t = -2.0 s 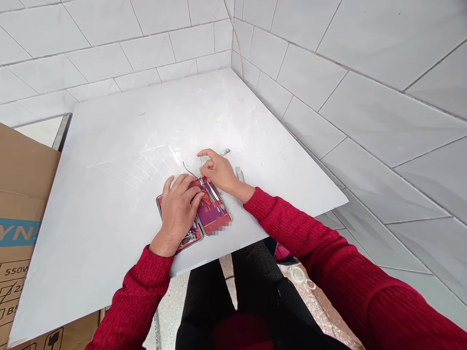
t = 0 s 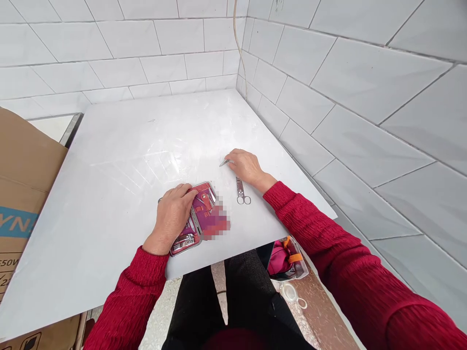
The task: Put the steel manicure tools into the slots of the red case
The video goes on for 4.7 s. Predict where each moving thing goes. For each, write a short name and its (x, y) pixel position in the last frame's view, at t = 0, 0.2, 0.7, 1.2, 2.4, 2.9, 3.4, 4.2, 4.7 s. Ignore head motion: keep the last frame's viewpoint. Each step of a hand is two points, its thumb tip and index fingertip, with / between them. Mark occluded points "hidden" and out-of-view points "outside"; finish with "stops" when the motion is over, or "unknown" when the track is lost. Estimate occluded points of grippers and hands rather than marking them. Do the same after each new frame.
red manicure case: (196, 217) (194, 216) (194, 215) (192, 216) (192, 217) (192, 216) (194, 218) (189, 220) (187, 225)
small steel nail clipper: (225, 162) (224, 163) (223, 164) (220, 169) (197, 189) stops
large steel nail clipper: (240, 187) (240, 187) (240, 187) (240, 187) (240, 187) (240, 187) (240, 187) (221, 217) (209, 245)
left hand: (192, 195)/(198, 195) (198, 198)/(203, 198) (214, 211)/(209, 207) (210, 210)/(209, 209) (207, 211)/(210, 211) (208, 211)/(211, 207) (188, 200)/(192, 197) (203, 236)/(211, 220) (201, 250)/(206, 238)
right hand: (231, 163)/(225, 162) (230, 160)/(225, 161) (230, 164)/(230, 168) (225, 169)/(224, 169) (201, 188)/(204, 192) (203, 186)/(202, 191) (247, 189)/(251, 192) (216, 217)/(226, 220) (209, 245)/(214, 245)

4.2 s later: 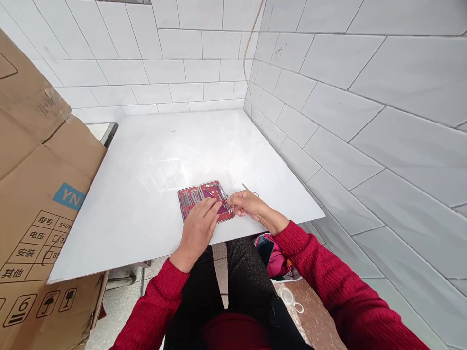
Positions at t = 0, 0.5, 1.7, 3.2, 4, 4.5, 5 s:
large steel nail clipper: (228, 204) (218, 223) (211, 202) stops
small steel scissors: (250, 191) (250, 191) (250, 191) (245, 198) (226, 210) (220, 206) (223, 201)
left hand: (215, 214)/(222, 204) (213, 224)/(217, 217) (188, 236)/(190, 228) (196, 235)/(198, 234) (194, 234)/(198, 233) (193, 234)/(197, 232) (194, 234)/(194, 228)
right hand: (225, 203)/(232, 207) (219, 223)/(222, 224) (214, 200)/(217, 201) (250, 204)/(252, 207) (231, 217)/(235, 220) (224, 211)/(226, 215) (235, 208)/(232, 205)

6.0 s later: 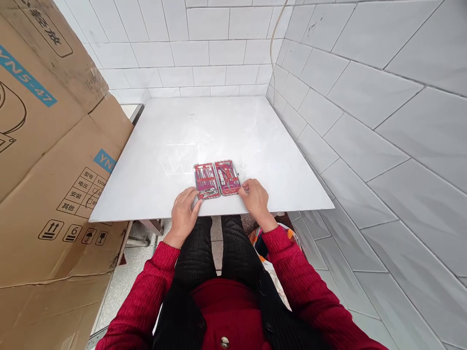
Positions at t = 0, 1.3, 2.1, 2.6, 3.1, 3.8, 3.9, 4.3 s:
wide steel nail clippers: (210, 193) (210, 193) (210, 193) (213, 180) (181, 178) stops
right hand: (243, 188)/(242, 187) (213, 195)/(208, 189) (214, 195)/(216, 192) (219, 182)/(222, 182) (185, 178)/(187, 178) (208, 167)/(210, 172) (205, 167)/(208, 171) (203, 169)/(205, 168)

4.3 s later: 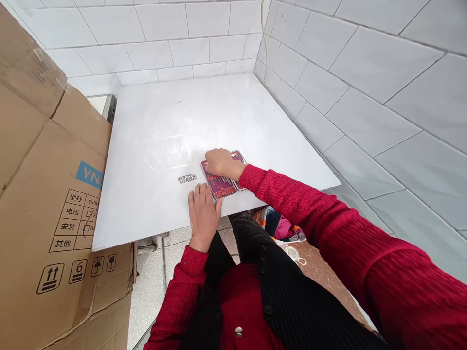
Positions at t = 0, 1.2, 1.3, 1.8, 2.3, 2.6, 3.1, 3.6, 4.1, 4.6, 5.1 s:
thin steel manicure tool: hidden hidden hidden (207, 171) (192, 156) (180, 172) (188, 173) (188, 173) (188, 173) (188, 173) hidden
right hand: (210, 167)/(210, 165) (206, 174)/(207, 172) (204, 173)/(207, 169) (206, 168)/(209, 172) (197, 161)/(199, 164) (186, 174)/(182, 172) (208, 169)/(207, 167) (214, 172)/(208, 170) (208, 168)/(208, 169) unknown

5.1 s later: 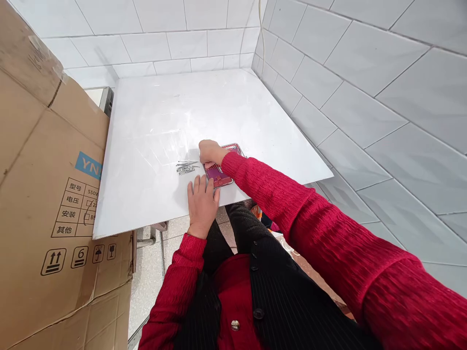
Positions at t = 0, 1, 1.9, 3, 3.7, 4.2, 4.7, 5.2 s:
right hand: (209, 165)/(204, 161) (206, 151)/(206, 155) (217, 164)/(214, 163) (193, 150)/(193, 153) (208, 153)/(212, 156) (215, 159)/(215, 157) unknown

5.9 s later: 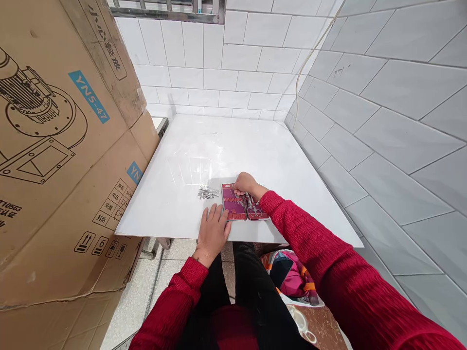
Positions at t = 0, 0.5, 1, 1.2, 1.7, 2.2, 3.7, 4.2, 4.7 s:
flat steel nail file: hidden (233, 188) (217, 184) (209, 186) (203, 184) stops
right hand: (232, 190)/(234, 192) (231, 187)/(233, 188) (209, 179)/(208, 180) (201, 183)/(199, 184) (231, 192)/(233, 192) (220, 181)/(219, 183) (255, 184)/(255, 186) (258, 183)/(259, 185) (265, 181)/(264, 182)

